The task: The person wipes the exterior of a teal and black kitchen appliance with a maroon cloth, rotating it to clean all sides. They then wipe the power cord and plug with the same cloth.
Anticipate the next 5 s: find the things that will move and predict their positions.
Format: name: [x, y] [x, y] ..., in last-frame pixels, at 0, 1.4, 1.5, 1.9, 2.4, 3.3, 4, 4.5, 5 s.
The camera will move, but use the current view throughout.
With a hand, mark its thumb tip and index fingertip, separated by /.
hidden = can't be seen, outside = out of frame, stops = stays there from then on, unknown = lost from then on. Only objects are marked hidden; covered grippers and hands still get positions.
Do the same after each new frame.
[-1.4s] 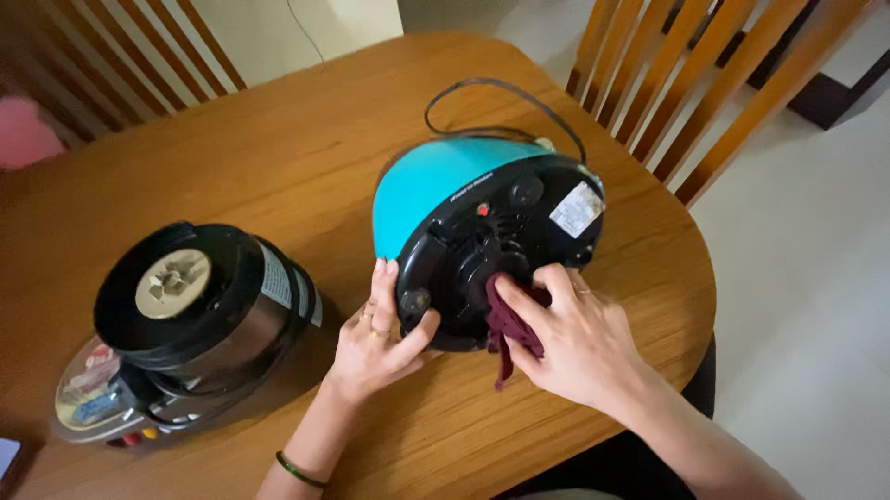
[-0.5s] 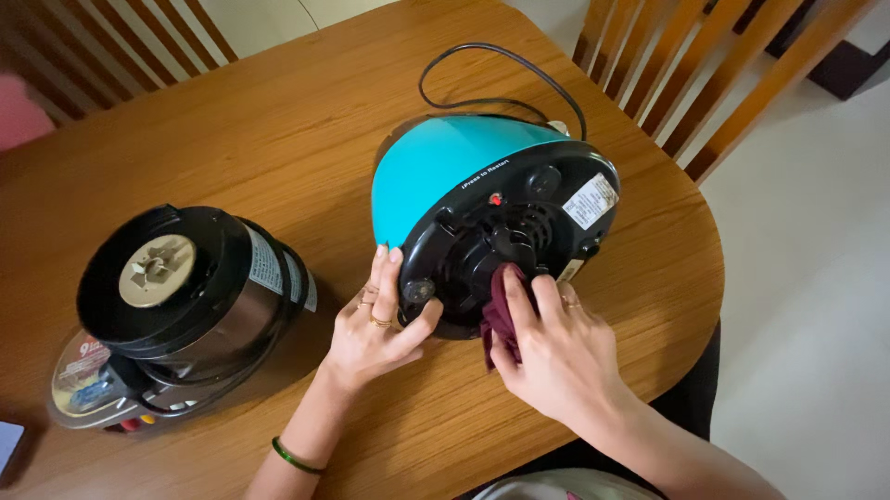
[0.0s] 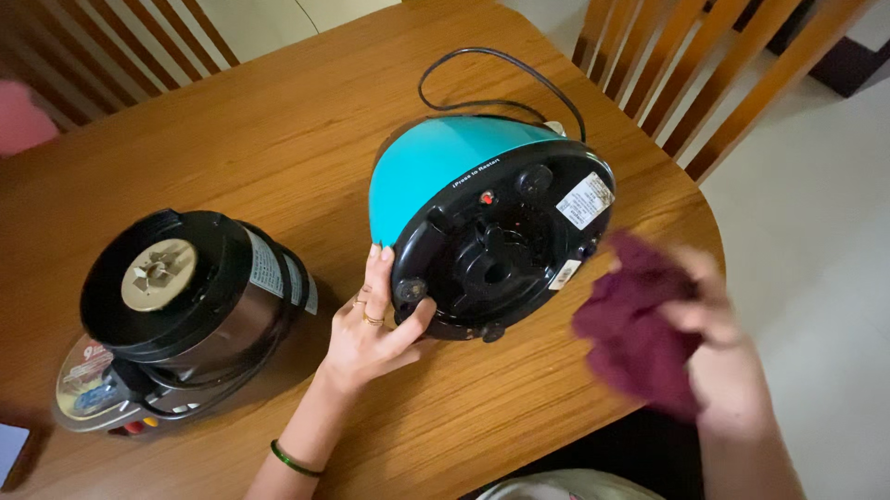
teal and black mixer grinder base: [483, 222] [479, 229] [479, 230] [486, 223] [476, 220] [469, 215] [461, 222] [468, 218] [478, 214]
maroon cloth: [640, 322] [629, 253] [626, 250] [636, 250] [620, 238] [586, 258] [556, 182] [462, 255] [457, 334]
left hand: [415, 326]/[430, 304] [361, 228]/[415, 232] [364, 237]/[407, 240] [385, 251]/[407, 232] [408, 287]/[363, 184] [457, 313]/[366, 208] [420, 146]/[403, 101] [424, 163]/[426, 108] [421, 169]/[430, 107]
right hand: [667, 311]/[635, 237] [601, 239]/[610, 231] [599, 248]/[614, 238] [611, 259]/[617, 204] [609, 255]/[629, 228] [575, 248]/[560, 186] [556, 215]/[605, 96] [439, 288]/[438, 263] [438, 365]/[430, 344]

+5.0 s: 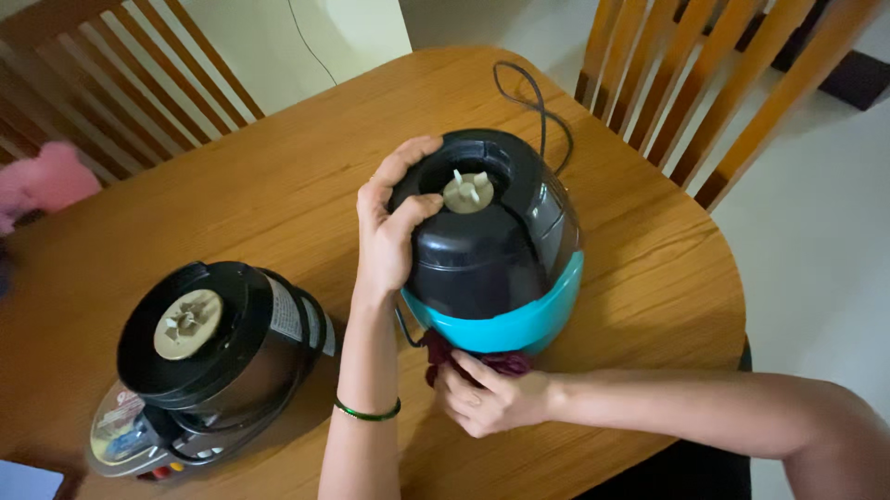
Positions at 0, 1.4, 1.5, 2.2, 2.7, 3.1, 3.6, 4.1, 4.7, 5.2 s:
maroon cloth: [473, 361] [475, 354] [479, 352] [556, 344] [549, 345] [544, 344] [545, 342] [542, 340] [544, 350] [517, 331]
left hand: [430, 206]/[437, 148] [434, 202]/[436, 151] [434, 202]/[435, 149] [416, 200]/[433, 169] [510, 235]/[474, 196] [519, 238]/[481, 195] [506, 265]/[486, 191] [500, 273]/[483, 196] [504, 275]/[490, 199] [489, 254]/[498, 190]
right hand: [455, 393]/[447, 372] [423, 381]/[411, 352] [429, 383]/[416, 352] [547, 350]/[555, 339] [543, 356]/[537, 335] [540, 355]/[536, 333] [540, 352]/[536, 331] [537, 353]/[534, 327] [543, 362]/[537, 340] [495, 352]/[508, 310]

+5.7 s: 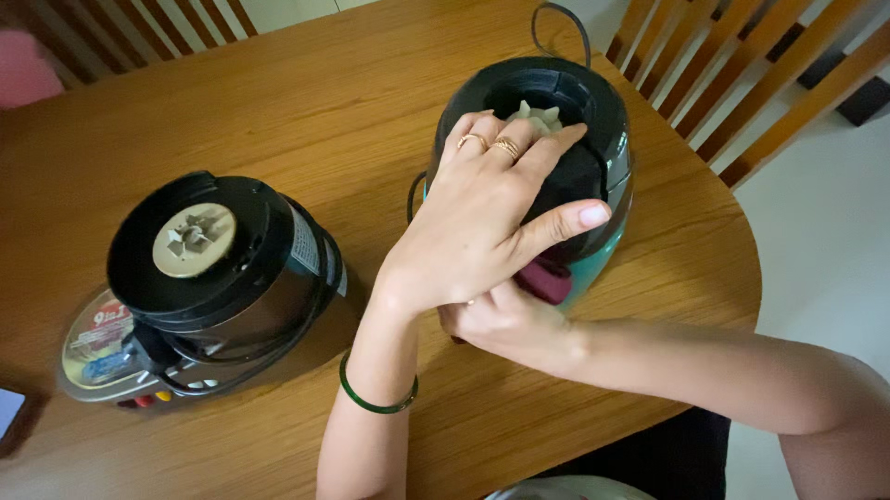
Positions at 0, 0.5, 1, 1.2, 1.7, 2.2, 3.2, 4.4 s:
teal and black mixer grinder base: [535, 186] [546, 192] [553, 192] [553, 192] [550, 195] [559, 195] [549, 199] [580, 228]
maroon cloth: [542, 282] [499, 323] [569, 310] [601, 291] [672, 242] [695, 243] [613, 164] [604, 111]
left hand: [597, 218]/[568, 128] [597, 211]/[580, 141] [599, 238]/[572, 137] [598, 250]/[571, 140] [595, 234]/[568, 146] [595, 222]/[574, 142] [491, 154]/[523, 38] [616, 194]/[560, 159]
right hand: [450, 282]/[455, 261] [460, 342]/[428, 315] [560, 346]/[528, 332] [594, 328]/[565, 321] [703, 248]/[688, 245] [750, 191]/[722, 167] [602, 201]/[643, 135] [611, 129]/[615, 85]

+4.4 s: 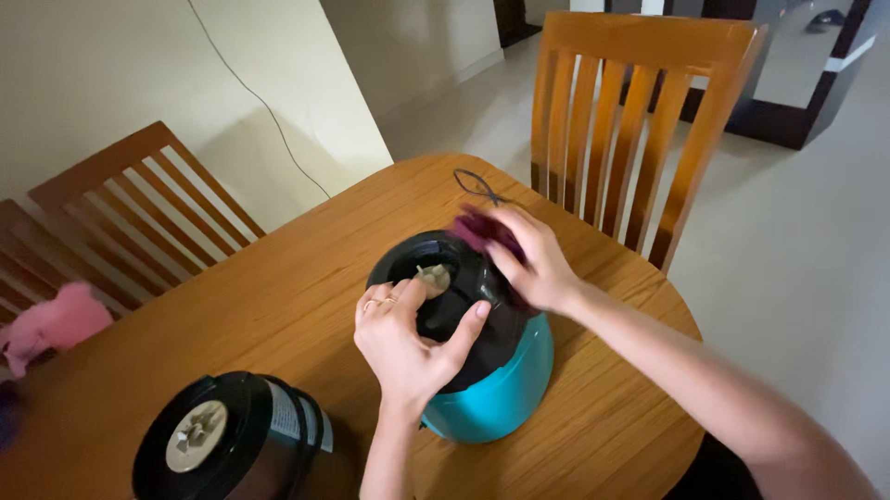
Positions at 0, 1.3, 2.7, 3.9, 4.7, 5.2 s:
maroon cloth: [487, 236] [463, 250] [467, 308] [414, 241] [523, 284] [482, 375]
left hand: [482, 306]/[438, 291] [424, 318]/[413, 312] [380, 329]/[442, 280] [467, 348]/[435, 298] [465, 340]/[436, 296] [454, 340]/[441, 294]
right hand: [492, 248]/[487, 218] [461, 234]/[458, 216] [452, 370]/[445, 344] [410, 238]/[410, 222] [528, 286]/[520, 271] [471, 404]/[469, 370]

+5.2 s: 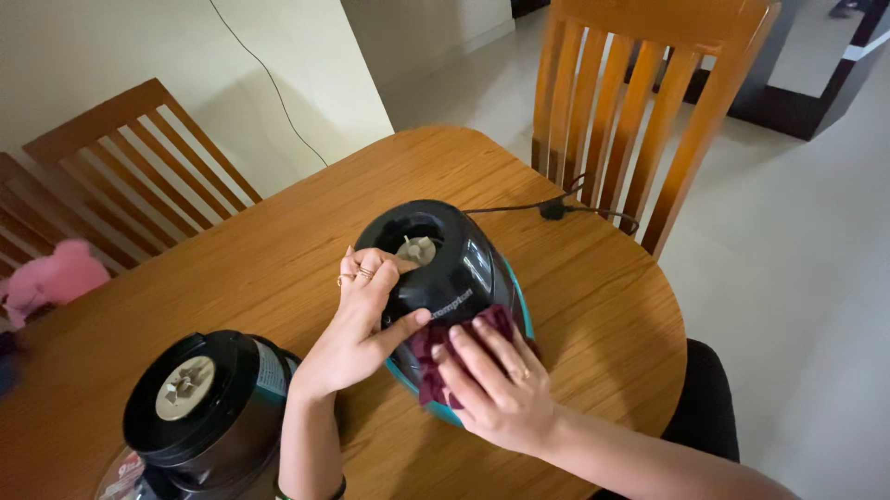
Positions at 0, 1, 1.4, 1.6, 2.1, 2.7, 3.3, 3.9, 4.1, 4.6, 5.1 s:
maroon cloth: [456, 353] [475, 361] [496, 388] [503, 397] [445, 375] [469, 372] [518, 299] [476, 344] [454, 364] [485, 420] [559, 336]
right hand: [442, 381]/[441, 348] [476, 421]/[450, 405] [490, 400]/[504, 369] [500, 410]/[516, 379] [438, 405]/[428, 382] [455, 410]/[441, 392] [520, 298]/[514, 268] [462, 355]/[485, 364] [440, 375]/[452, 394] [454, 429]/[427, 408] [557, 365]/[545, 355]

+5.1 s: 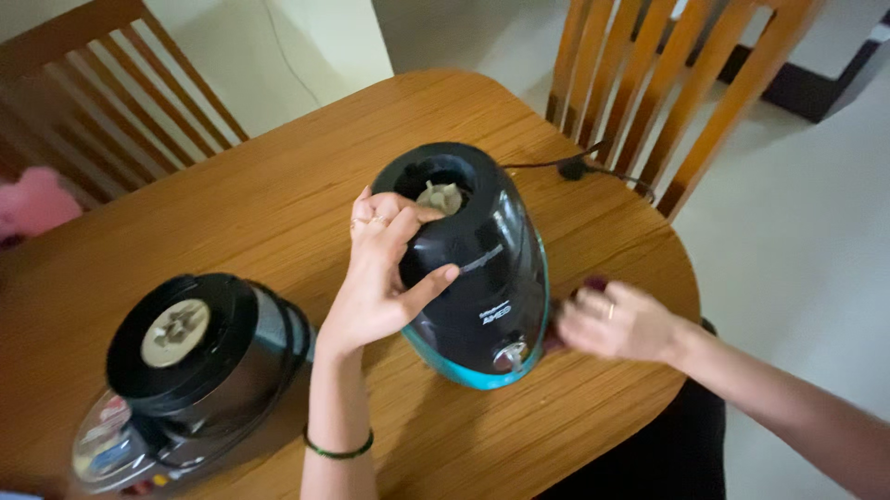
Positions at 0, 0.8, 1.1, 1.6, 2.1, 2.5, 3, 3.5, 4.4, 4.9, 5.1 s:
maroon cloth: [577, 306] [527, 327] [535, 345] [528, 387] [514, 373] [515, 376] [516, 374] [593, 358] [530, 390] [534, 381] [529, 391]
right hand: [572, 334]/[562, 324] [538, 343]/[519, 331] [535, 353]/[541, 335] [521, 405]/[531, 392] [522, 369]/[530, 348] [511, 371]/[527, 357] [506, 378]/[524, 356] [598, 334]/[619, 316] [534, 386]/[529, 368] [521, 374]/[525, 355] [535, 400]/[522, 364]

